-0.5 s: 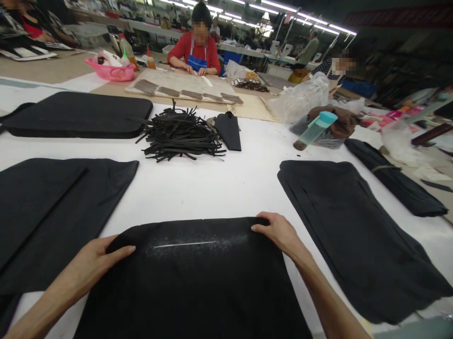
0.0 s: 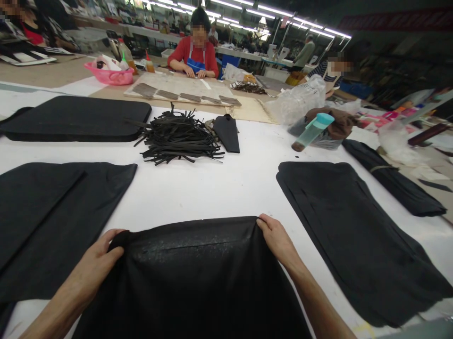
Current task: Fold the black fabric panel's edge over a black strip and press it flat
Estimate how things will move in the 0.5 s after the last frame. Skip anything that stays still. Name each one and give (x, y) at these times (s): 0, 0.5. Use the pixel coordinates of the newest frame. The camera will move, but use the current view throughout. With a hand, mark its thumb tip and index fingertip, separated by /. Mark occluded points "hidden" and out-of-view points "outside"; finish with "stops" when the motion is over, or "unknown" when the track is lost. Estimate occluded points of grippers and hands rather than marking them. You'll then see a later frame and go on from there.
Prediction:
black fabric panel with slit: (195, 282) (202, 288)
left hand: (128, 249)/(130, 233) (141, 246)/(145, 232)
right hand: (257, 220)/(257, 228) (263, 230)/(256, 231)

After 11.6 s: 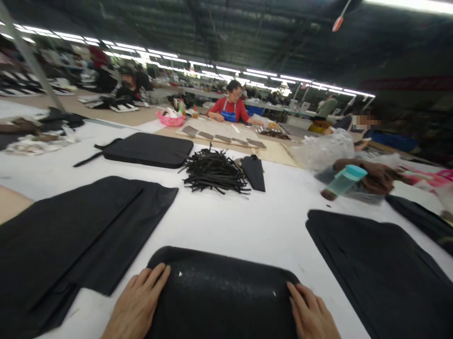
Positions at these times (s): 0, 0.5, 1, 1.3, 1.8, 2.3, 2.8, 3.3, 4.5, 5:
black fabric panel with slit: (223, 299) (215, 281) (208, 263) outside stops
thin black strip: hidden hidden (211, 212) (228, 251) (225, 228) (239, 223) (228, 267) (231, 299) (229, 288) (224, 287)
thin curved black strip: hidden hidden (209, 206) (209, 223) (219, 230) (216, 233) stops
right hand: (294, 300)/(284, 286) (235, 212)/(229, 210) (225, 222)/(224, 231) (241, 258)/(241, 263) (256, 229)/(251, 232) (256, 226)/(254, 237) (274, 275)/(278, 287) (280, 299)/(284, 320) (276, 295)/(281, 312) (278, 293)/(284, 312)

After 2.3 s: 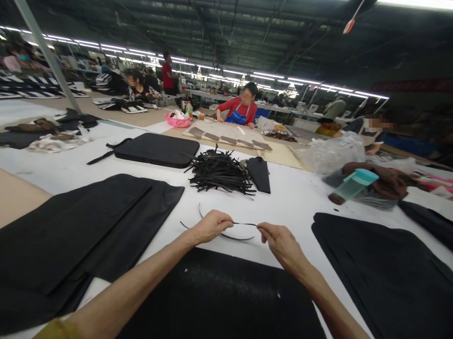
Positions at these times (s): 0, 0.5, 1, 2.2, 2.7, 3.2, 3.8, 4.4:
thin black strip: (245, 224) (234, 266) (236, 299) (233, 289) (228, 287) stops
left hand: (232, 224)/(232, 232) (193, 253)/(190, 254) (188, 279)/(182, 284) (179, 275)/(178, 282) (184, 271)/(178, 281) (186, 272)/(179, 280) (181, 272)/(178, 275) (210, 310)/(225, 290)
right hand: (262, 228)/(260, 238) (280, 277)/(284, 290) (285, 303)/(289, 325) (281, 299)/(286, 317) (283, 297)/(290, 317) (284, 298)/(290, 315) (282, 298)/(289, 310) (251, 314)/(236, 290)

